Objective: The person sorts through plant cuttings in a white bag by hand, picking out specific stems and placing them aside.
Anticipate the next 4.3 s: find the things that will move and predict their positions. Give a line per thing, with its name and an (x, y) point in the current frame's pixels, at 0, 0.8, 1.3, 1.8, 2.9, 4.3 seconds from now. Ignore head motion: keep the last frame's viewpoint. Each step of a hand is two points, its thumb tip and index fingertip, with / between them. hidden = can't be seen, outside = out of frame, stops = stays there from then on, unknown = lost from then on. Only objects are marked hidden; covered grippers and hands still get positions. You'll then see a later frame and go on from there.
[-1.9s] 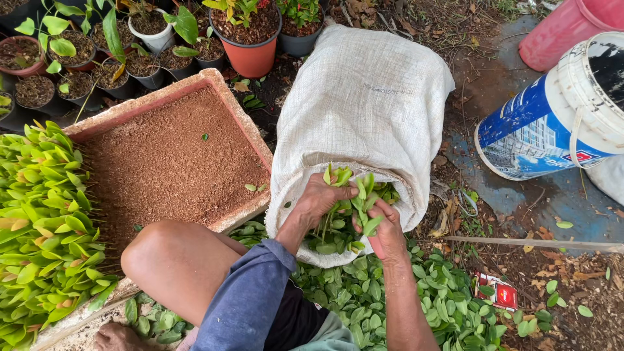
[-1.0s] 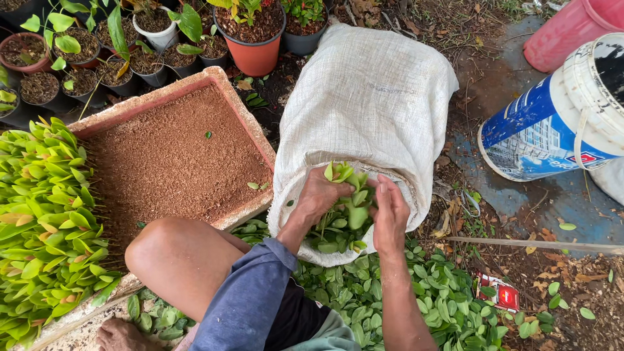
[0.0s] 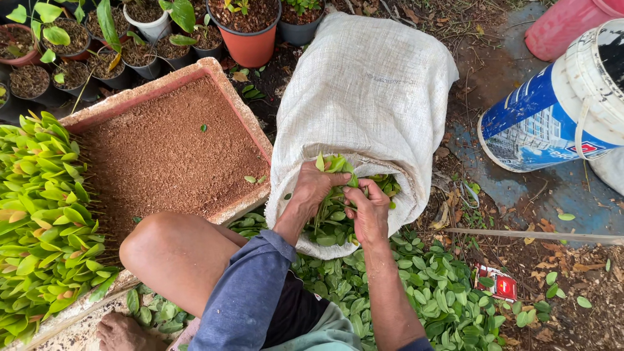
bunch of green plant cuttings: (333, 173) (330, 174) (320, 164) (360, 191) (332, 171) (335, 177)
left hand: (356, 178)/(346, 170) (347, 178)/(332, 168) (342, 166)/(333, 155) (363, 211)/(365, 198) (351, 177)/(342, 169) (354, 188)/(349, 181)
right hand: (344, 191)/(348, 187) (347, 218)/(349, 221) (343, 248)/(351, 224) (368, 212)/(366, 195) (349, 189)/(350, 184) (364, 208)/(368, 196)

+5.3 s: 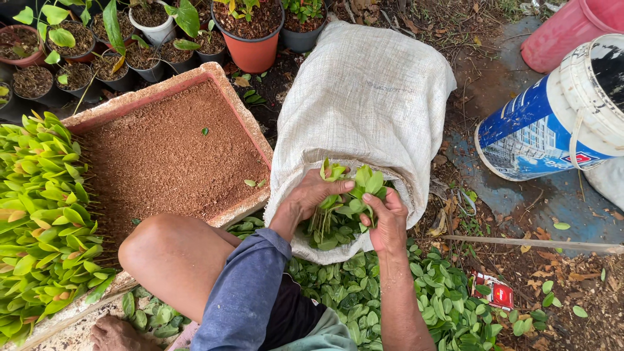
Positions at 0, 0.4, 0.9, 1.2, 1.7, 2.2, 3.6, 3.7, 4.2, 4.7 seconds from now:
bunch of green plant cuttings: (333, 181) (334, 178) (310, 164) (317, 170) (317, 174) (334, 184) (333, 182) (334, 177) (319, 151) (310, 138)
left hand: (358, 184)/(350, 172) (356, 182)/(346, 174) (325, 162)/(315, 153) (335, 173)/(327, 162) (337, 179)/(327, 170) (355, 200)/(348, 170) (338, 201)/(337, 185) (332, 192)/(336, 178) (318, 146)/(317, 140) (310, 143)/(310, 140)
right hand: (364, 194)/(371, 191) (344, 193)/(350, 193) (321, 257)/(320, 255) (330, 209)/(333, 206) (359, 221)/(371, 204) (356, 206)/(365, 191) (347, 197)/(344, 189) (353, 164)/(352, 155) (349, 153)/(340, 141) (335, 165)/(335, 158)

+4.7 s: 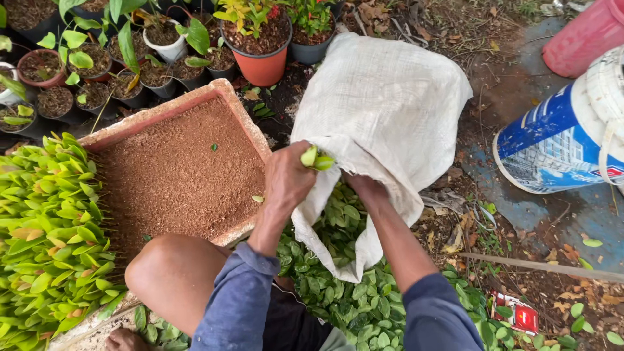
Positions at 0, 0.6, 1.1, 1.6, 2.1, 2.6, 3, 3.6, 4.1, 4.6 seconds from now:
white woven sack: (375, 132) (374, 132) (368, 140) (360, 144) (369, 144) stops
bunch of green plant cuttings: (316, 159) (310, 162) (311, 181) (281, 183) (238, 206) (292, 226) (329, 238) (331, 237) (310, 229) (309, 222)
left hand: (316, 163)/(315, 161) (301, 170)/(304, 165) (299, 188)/(306, 186) (287, 196)/(288, 188) (251, 219)/(247, 190) (308, 229)/(301, 224) (352, 241)/(342, 235) (357, 251)/(351, 233) (329, 225)/(321, 210) (330, 227)/(319, 211)
right hand: (343, 182)/(343, 175) (313, 211)/(331, 184) (322, 224)/(327, 203) (276, 265)/(275, 261) (280, 313)/(275, 279) (287, 300)/(282, 294) (364, 284)/(380, 271) (370, 245)/(364, 244) (342, 243)/(341, 226) (325, 233)/(326, 228)

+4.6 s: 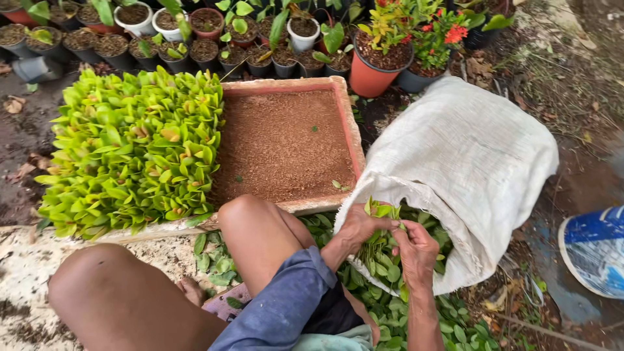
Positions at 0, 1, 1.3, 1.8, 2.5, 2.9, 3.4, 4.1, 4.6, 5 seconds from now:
bunch of green plant cuttings: (382, 216) (379, 216) (378, 214) (379, 216) (371, 210) (379, 209) (366, 208) (351, 187) (403, 229) (406, 238)
left hand: (402, 226)/(393, 211) (402, 233)/(391, 211) (396, 230)/(392, 219) (402, 219)/(393, 208) (392, 213)/(384, 203) (405, 214)/(397, 201) (383, 212)/(374, 202) (370, 188)/(363, 177) (409, 250)/(409, 207) (417, 264)/(421, 229)
right hand: (395, 231)/(397, 226) (427, 269)/(432, 254) (464, 248)/(457, 243) (428, 218)/(430, 207) (394, 232)/(403, 220) (393, 219)/(399, 220) (376, 231)/(381, 233) (382, 287)/(381, 297) (443, 278)/(441, 269) (422, 247)/(417, 230)

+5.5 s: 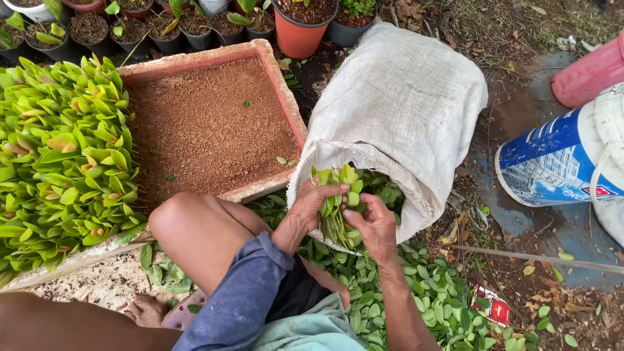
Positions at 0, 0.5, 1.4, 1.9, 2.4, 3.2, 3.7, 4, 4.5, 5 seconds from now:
bunch of green plant cuttings: (332, 186) (334, 190) (327, 189) (297, 161) (312, 177) (325, 185) (322, 182) (320, 182) (307, 169) (332, 190)
left hand: (350, 187)/(342, 180) (355, 197)/(350, 178) (347, 192)/(334, 182) (312, 158)/(302, 133) (334, 178)/(328, 162) (348, 188)/(340, 177) (341, 185)/(332, 165) (339, 183)/(329, 170) (330, 166)/(321, 158) (354, 195)/(346, 188)
right hand: (345, 215)/(352, 199) (350, 212)/(354, 205) (350, 220)/(353, 225) (356, 261)/(356, 267) (377, 224)/(377, 221) (349, 203)/(352, 203) (338, 198)/(342, 200) (333, 210)/(338, 213) (374, 221)/(381, 216) (376, 216)/(396, 183)

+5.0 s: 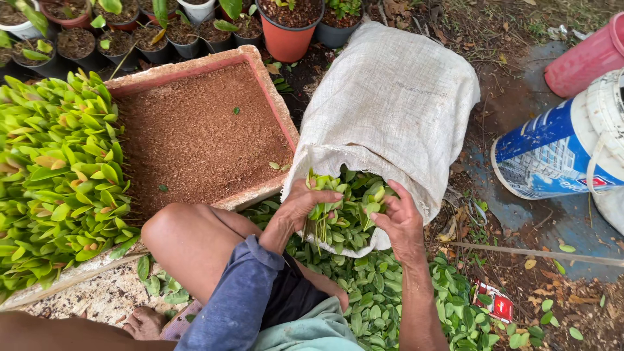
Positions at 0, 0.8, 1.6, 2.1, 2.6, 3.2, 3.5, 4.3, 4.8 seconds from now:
bunch of green plant cuttings: (324, 193) (320, 189) (315, 187) (315, 188) (308, 185) (309, 182) (314, 182) (326, 195) (317, 185)
left hand: (346, 197)/(338, 190) (340, 190)/(331, 181) (336, 187)/(330, 181) (333, 188)/(325, 179) (332, 184)/(317, 180) (333, 180)/(323, 172) (350, 179)/(329, 169) (346, 203)/(341, 189) (340, 188)/(331, 179)
right hand: (370, 217)/(389, 182) (334, 213)/(336, 201) (337, 205)/(337, 199) (329, 208)/(335, 206) (330, 221)/(331, 223) (332, 215)/(335, 202) (377, 192)/(377, 194) (355, 208)/(356, 202) (333, 201)/(337, 199)

